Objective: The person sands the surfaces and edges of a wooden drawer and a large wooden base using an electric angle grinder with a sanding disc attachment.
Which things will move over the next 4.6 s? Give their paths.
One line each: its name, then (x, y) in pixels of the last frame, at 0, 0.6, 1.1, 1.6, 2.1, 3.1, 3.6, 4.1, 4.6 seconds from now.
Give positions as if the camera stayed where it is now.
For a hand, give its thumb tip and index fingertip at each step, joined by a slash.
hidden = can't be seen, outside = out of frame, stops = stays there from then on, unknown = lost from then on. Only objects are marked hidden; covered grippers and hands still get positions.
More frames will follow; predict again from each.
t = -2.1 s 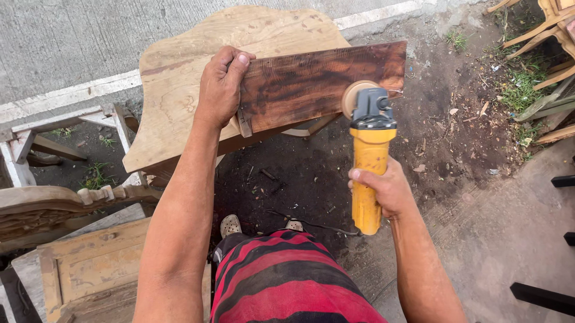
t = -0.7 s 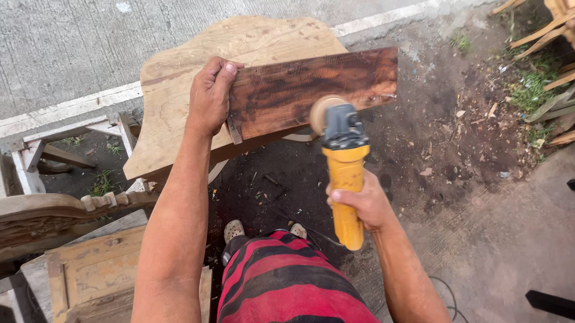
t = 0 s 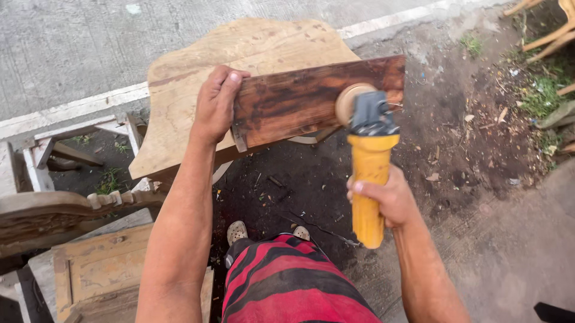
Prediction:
yellow angle grinder: (371, 160) (347, 163) (417, 135) (329, 170) (402, 142) (361, 156) (427, 138) (332, 169) (405, 137)
worn sanding disc with tan backing: (357, 104) (331, 105) (411, 88) (306, 113) (391, 91) (345, 100) (421, 92) (312, 111) (403, 87)
right hand: (358, 180)/(355, 167) (332, 187)/(333, 173) (395, 154)/(393, 148) (322, 201)/(320, 179) (384, 164)/(384, 154) (347, 182)/(348, 168) (405, 158)/(403, 150) (327, 195)/(324, 175) (383, 160)/(382, 153)

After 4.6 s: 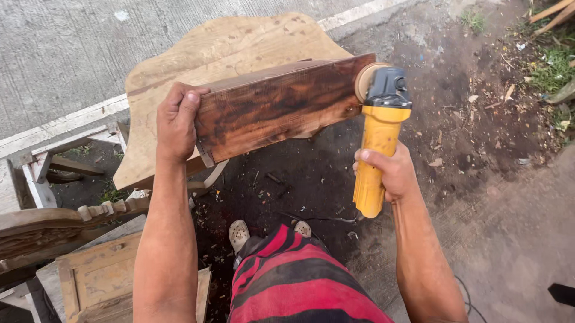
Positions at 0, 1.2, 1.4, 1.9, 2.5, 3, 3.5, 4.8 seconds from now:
yellow angle grinder: (382, 135) (401, 238) (414, 241) (397, 250) (415, 248) (429, 235) (433, 252) (346, 211)
dark wooden drawer: (283, 108) (294, 65) stops
worn sanding disc with tan backing: (375, 83) (411, 214) (406, 218) (403, 228) (425, 232) (461, 211) (492, 227) (362, 166)
left hand: (197, 95)/(207, 99) (359, 206)/(379, 189) (392, 279)/(404, 271) (373, 260)/(383, 249) (279, 220)/(277, 219) (398, 260)/(385, 231) (386, 271)/(390, 241) (324, 249)/(318, 220)
right hand: (360, 161)/(361, 153) (412, 233)/(397, 225) (406, 235)/(395, 229) (409, 242)/(394, 236) (425, 236)/(409, 233) (412, 233)/(405, 223) (417, 256)/(427, 237) (348, 226)/(344, 194)

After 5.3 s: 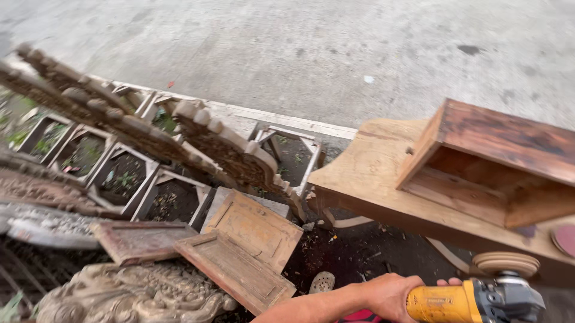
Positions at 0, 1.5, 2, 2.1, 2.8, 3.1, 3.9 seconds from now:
yellow angle grinder: (463, 303) outside outside outside outside outside outside
worn sanding disc with tan backing: (505, 265) outside outside outside outside outside outside
left hand: outside/(419, 292) outside outside outside outside outside outside
right hand: (496, 289)/(471, 267) outside outside outside outside outside outside

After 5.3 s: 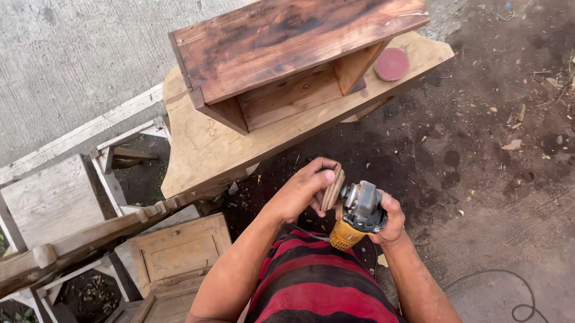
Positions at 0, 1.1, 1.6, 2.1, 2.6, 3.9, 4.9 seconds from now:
yellow angle grinder: (357, 219) (380, 230) (443, 244) (467, 259) (452, 235) (459, 254) (465, 245)
worn sanding disc with tan backing: (332, 188) (214, 150) (219, 137) stops
pink sanding disc with white backing: (391, 64) (391, 64) (391, 64) (441, 109) (540, 198) outside outside
left hand: (331, 175)/(338, 172) (229, 159)/(195, 135) (404, 149)/(419, 111) (404, 71)/(406, 51) (478, 189)/(495, 166) (500, 241)/(525, 201) (521, 233)/(551, 187)
right hand: (388, 196)/(350, 195) (420, 205)/(384, 198) (500, 239)/(453, 219) (529, 263)/(482, 235) (527, 233)/(475, 201) (542, 267)/(474, 211) (541, 256)/(498, 214)

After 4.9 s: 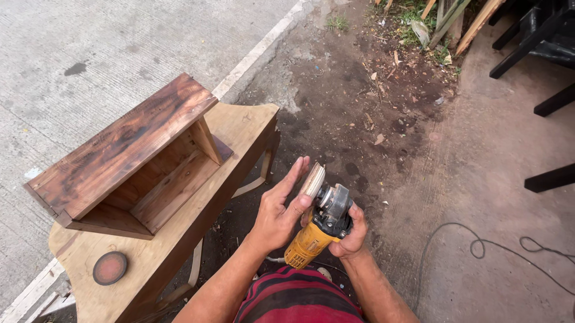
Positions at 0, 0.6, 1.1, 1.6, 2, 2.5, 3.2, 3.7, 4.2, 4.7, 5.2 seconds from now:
yellow angle grinder: (319, 231) (321, 232) (320, 210) (318, 205) (308, 199) (299, 196) (245, 268) (201, 295) (206, 289) (220, 278) (206, 292)
dark wooden drawer: (130, 161) (130, 161) (130, 161) (130, 161) (130, 161) (130, 161) (174, 180) (172, 191) stops
pink sanding disc with white backing: (312, 183) (312, 186) (319, 164) (312, 166) (298, 163) (277, 159) (184, 233) (134, 267) (143, 258) (157, 248) (143, 262)
left hand: (310, 200)/(305, 166) (297, 189)/(302, 176) (312, 260)/(302, 223) (302, 270)/(317, 249) (298, 270)/(310, 243) (119, 260)/(22, 241) (147, 255)/(54, 243) (152, 262)/(61, 257) (154, 261)/(62, 260) stops
right hand: (355, 207)/(323, 197) (364, 197)/(316, 202) (305, 229)/(301, 209) (309, 219)/(306, 209) (304, 210)/(301, 201) (294, 215)/(289, 202) (254, 309)/(241, 285) outside/(205, 312) outside/(205, 300) (232, 320)/(221, 297) outside/(208, 309)

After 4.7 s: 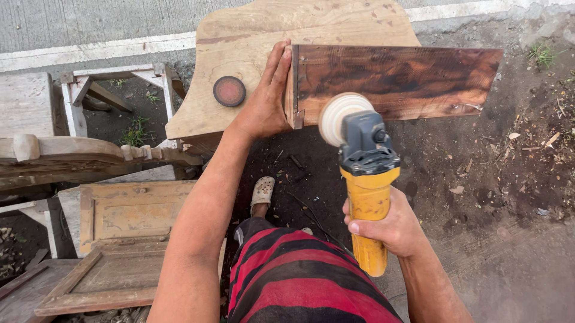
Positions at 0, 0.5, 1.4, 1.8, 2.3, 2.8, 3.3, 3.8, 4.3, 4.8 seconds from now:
yellow angle grinder: (369, 190) (354, 189) (422, 186) (366, 192) (427, 181) (422, 186) (407, 186) (486, 191) (357, 177) (343, 168)
dark wooden drawer: (391, 83) (384, 85) (390, 90) (393, 86) (391, 88) (378, 83) (381, 79) stops
pink sanding disc with white backing: (346, 119) (330, 119) (421, 119) (363, 123) (438, 121) (425, 125) (406, 123) (495, 128) (330, 106) (316, 96)
left hand: (310, 122)/(288, 54) (309, 123)/(288, 56) (303, 115)/(284, 57) (302, 118)/(274, 52) (296, 115)/(272, 50) (290, 105)/(280, 49) (293, 106)/(273, 42) (290, 102)/(277, 40) (299, 107)/(279, 44) (301, 113)/(280, 47)
right hand: (353, 227)/(351, 202) (336, 226)/(336, 200) (394, 210)/(393, 190) (352, 222)/(353, 192) (400, 203)/(405, 185) (408, 205)/(405, 186) (388, 214)/(388, 191) (462, 205)/(458, 183) (343, 211)/(340, 188) (329, 202)/(329, 176)

